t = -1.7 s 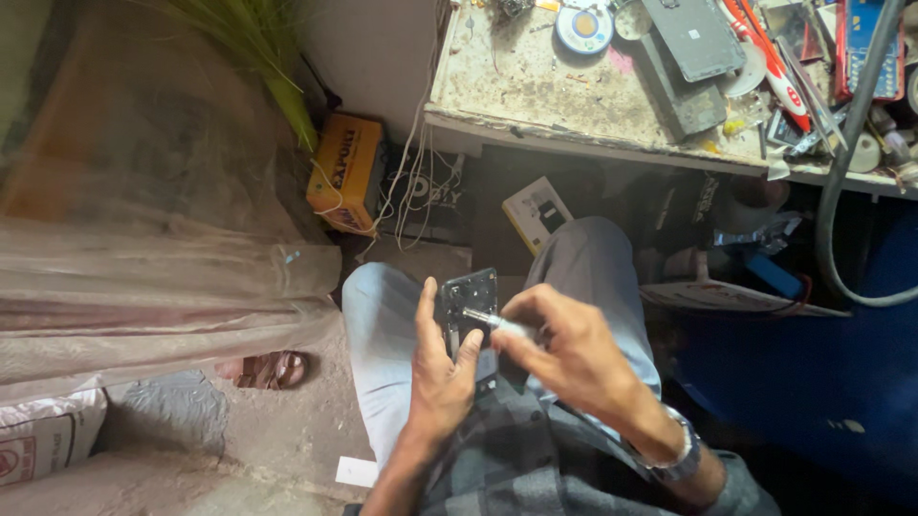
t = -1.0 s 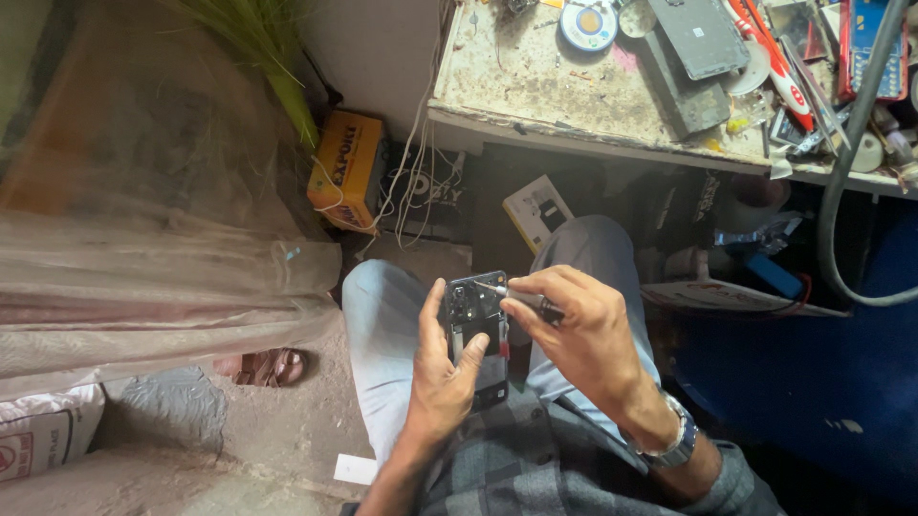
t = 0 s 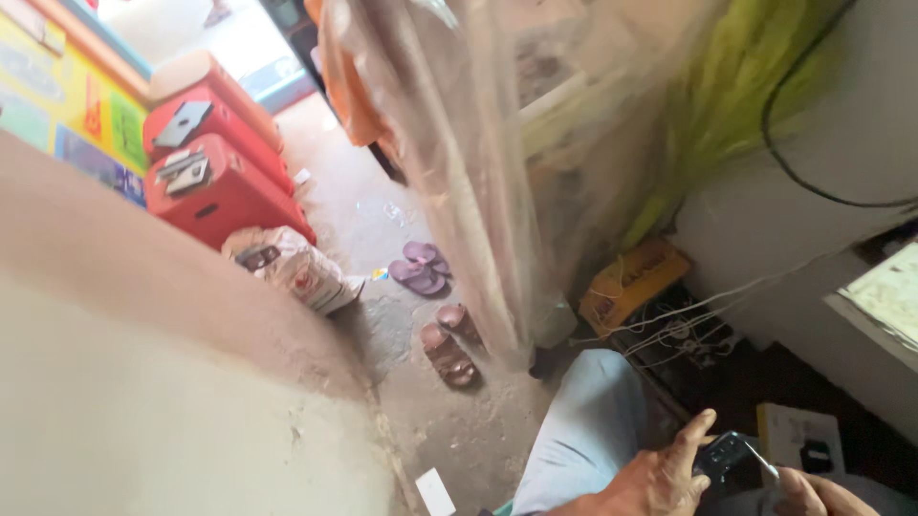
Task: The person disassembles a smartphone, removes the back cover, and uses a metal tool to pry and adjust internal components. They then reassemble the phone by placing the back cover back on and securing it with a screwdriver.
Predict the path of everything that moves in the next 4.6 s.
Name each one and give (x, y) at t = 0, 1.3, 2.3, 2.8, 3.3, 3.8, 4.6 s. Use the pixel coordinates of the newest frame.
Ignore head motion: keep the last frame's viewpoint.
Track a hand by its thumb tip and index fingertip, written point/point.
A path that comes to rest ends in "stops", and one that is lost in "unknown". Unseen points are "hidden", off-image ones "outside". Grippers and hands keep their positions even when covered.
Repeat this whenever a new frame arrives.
smartphone with open back: (721, 459) (701, 446) (666, 465) (654, 443) (657, 446) (657, 445) (654, 459)
small precision screwdriver: (770, 470) (757, 451) outside outside outside outside outside
left hand: (704, 487)/(702, 407) (679, 475)/(688, 396) (673, 481)/(671, 433) (661, 476)/(659, 407) (664, 482)/(663, 409) (664, 483)/(661, 407) (650, 515)/(656, 449)
right hand: (779, 463)/(789, 463) (761, 448)/(769, 445) outside outside outside outside outside

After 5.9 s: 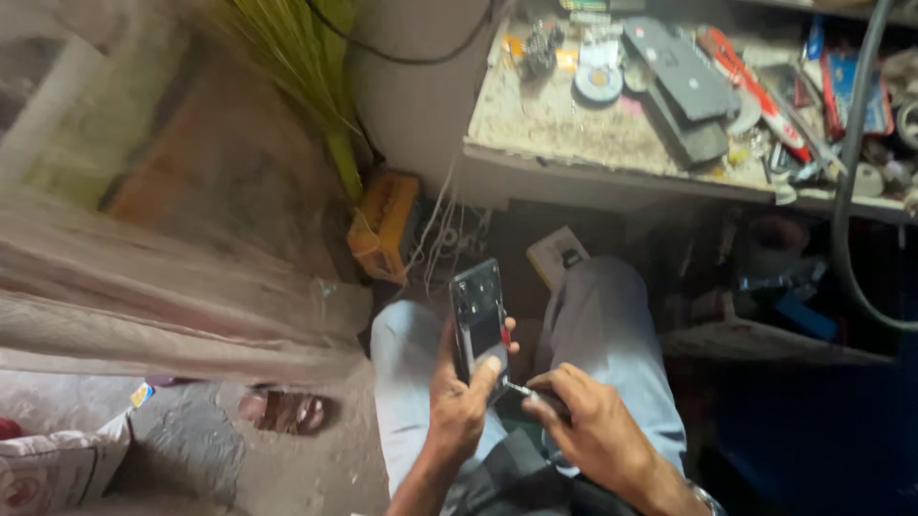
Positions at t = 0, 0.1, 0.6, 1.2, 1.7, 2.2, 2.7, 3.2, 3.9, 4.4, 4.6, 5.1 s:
smartphone with open back: (480, 327) (482, 324) (483, 338) (478, 345) (457, 350) (459, 353) (460, 352) (468, 348) (479, 352) (480, 348) stops
small precision screwdriver: (538, 397) (536, 395) (538, 408) (536, 415) (553, 414) (548, 420) (549, 418) (536, 414) (546, 415) (546, 414) stops
left hand: (494, 358)/(473, 301) (496, 362)/(472, 304) (497, 373)/(473, 317) (495, 381)/(471, 327) (476, 375)/(448, 322) (476, 377)/(445, 322) (480, 378)/(445, 321) (487, 380)/(465, 332) (495, 383)/(476, 332) (496, 379)/(477, 328) (496, 379)/(475, 325) (500, 375)/(477, 321)
right hand: (529, 404)/(530, 386) (530, 404)/(529, 384) (528, 412)/(531, 387) (522, 416)/(525, 385) (535, 422)/(545, 402) (531, 428)/(538, 410) (528, 424)/(537, 407) (526, 424)/(533, 395) (531, 419)/(536, 394) (534, 417)/(536, 382) stops

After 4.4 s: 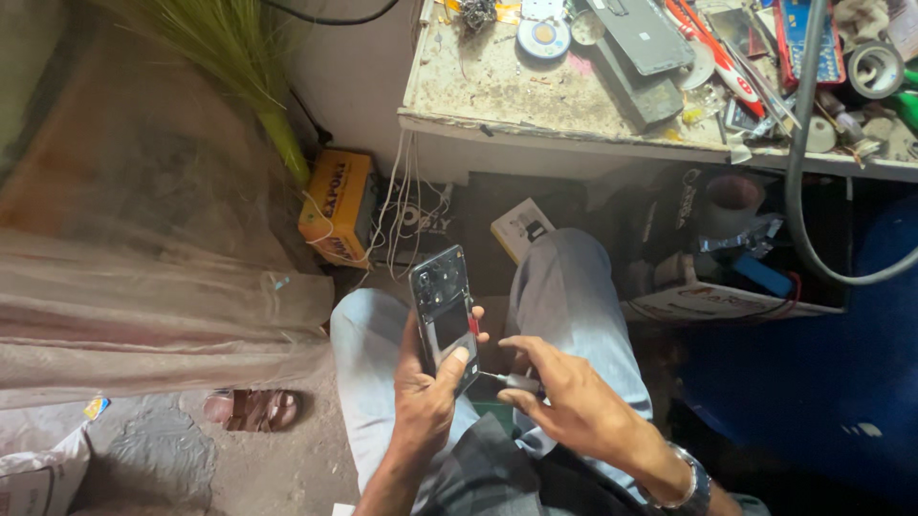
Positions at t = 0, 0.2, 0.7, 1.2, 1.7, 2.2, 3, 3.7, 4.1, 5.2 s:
smartphone with open back: (445, 318) (446, 318) (449, 312) (433, 312) (500, 328) (498, 334) (497, 335) (497, 335) (496, 334) (497, 325)
small precision screwdriver: (518, 381) (518, 380) (515, 375) (544, 359) (546, 340) (558, 336) (566, 342) (568, 341) (568, 340) (563, 333)
left hand: (464, 349)/(441, 297) (464, 349)/(438, 294) (468, 345)/(440, 289) (453, 340)/(429, 290) (522, 378)/(480, 302) (538, 385)/(458, 300) (531, 391)/(450, 302) (532, 389)/(452, 300) (532, 388)/(452, 299) (534, 380)/(451, 293)
right hand: (506, 386)/(507, 349) (504, 384)/(507, 345) (505, 379)/(506, 344) (537, 381)/(528, 353) (504, 348)/(507, 333) (536, 332)/(529, 345) (534, 341)/(525, 349) (537, 341)/(528, 345) (538, 340)/(528, 344) (538, 334)/(527, 338)

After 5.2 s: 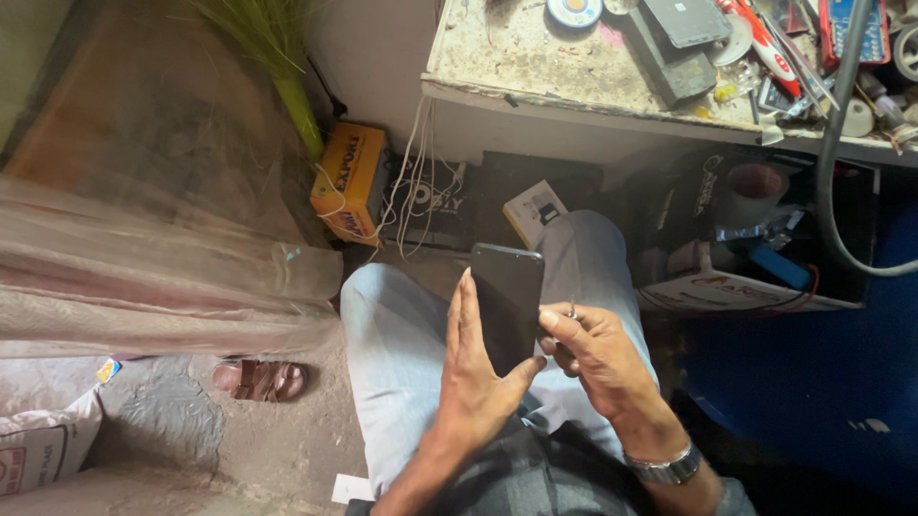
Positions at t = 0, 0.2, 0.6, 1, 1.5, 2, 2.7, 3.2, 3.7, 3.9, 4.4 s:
smartphone with open back: (506, 308) (511, 314) (513, 315) (516, 317) (522, 316) (490, 345) (480, 362) (500, 367) (487, 356) (486, 353) (477, 355)
small precision screwdriver: (574, 318) (572, 313) (576, 309) (581, 311) (585, 331) (612, 377) hidden hidden (800, 63) outside outside
left hand: (542, 364)/(461, 273) (533, 354)/(456, 271) (490, 329)/(488, 298) (493, 332)/(496, 309) (502, 330)/(467, 282) (476, 316)/(499, 281) (468, 330)/(493, 294) (484, 351)/(505, 310) (487, 345)/(493, 321) (492, 346)/(478, 305) (481, 353)/(451, 308)
right hand: (548, 319)/(536, 322) (543, 314)/(536, 314) (548, 311)/(538, 317) (551, 313)/(539, 316) (544, 329)/(544, 318) (555, 374)/(548, 367) (654, 385)/(652, 356) (689, 332)/(697, 283) (761, 83)/(800, 29) (715, 0)/outside outside

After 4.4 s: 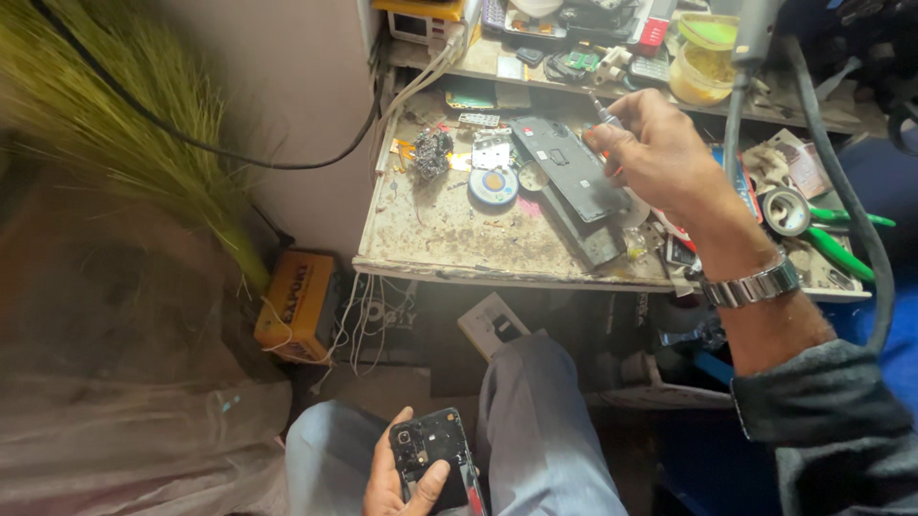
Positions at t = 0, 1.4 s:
smartphone with open back: (438, 467) (466, 469)
small precision screwdriver: (610, 119) (524, 398)
left hand: (440, 466)/(408, 414) (466, 438)/(476, 423)
right hand: (597, 128)/(604, 121) (508, 422)/(506, 378)

